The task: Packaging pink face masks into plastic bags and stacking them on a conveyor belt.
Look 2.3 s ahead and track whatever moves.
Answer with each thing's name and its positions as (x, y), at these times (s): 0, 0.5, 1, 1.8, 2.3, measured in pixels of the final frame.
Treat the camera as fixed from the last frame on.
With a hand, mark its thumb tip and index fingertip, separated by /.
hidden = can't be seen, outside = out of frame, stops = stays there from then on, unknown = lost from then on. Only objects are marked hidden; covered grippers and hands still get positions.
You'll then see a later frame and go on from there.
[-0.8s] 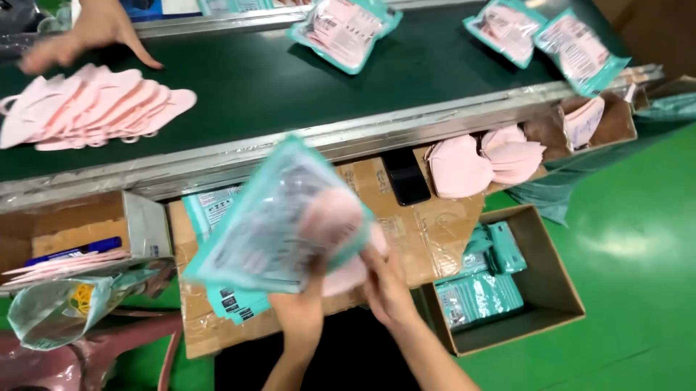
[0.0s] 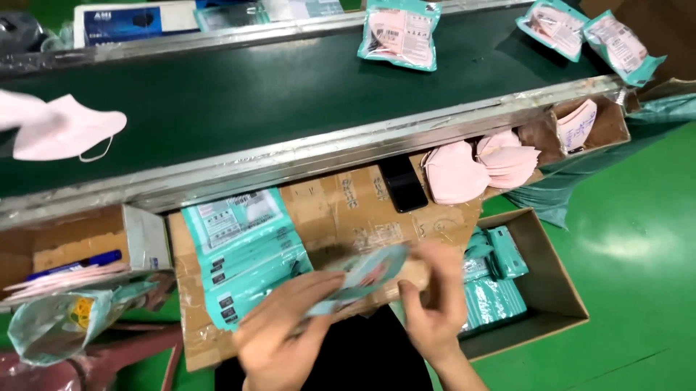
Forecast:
teal and clear plastic bag: (353, 285) (360, 315) (353, 324) (353, 321) (376, 212)
stack of pink face masks: (364, 291) (363, 326) (352, 334) (369, 256) (377, 218)
left hand: (332, 298)/(327, 279) (329, 310)/(330, 302) (327, 312)/(329, 311) (356, 316)/(349, 311) (350, 181)/(341, 167)
right hand: (390, 286)/(403, 258) (409, 274)/(413, 276) (376, 299)/(388, 296) (372, 325)/(376, 309) (419, 231)/(418, 193)

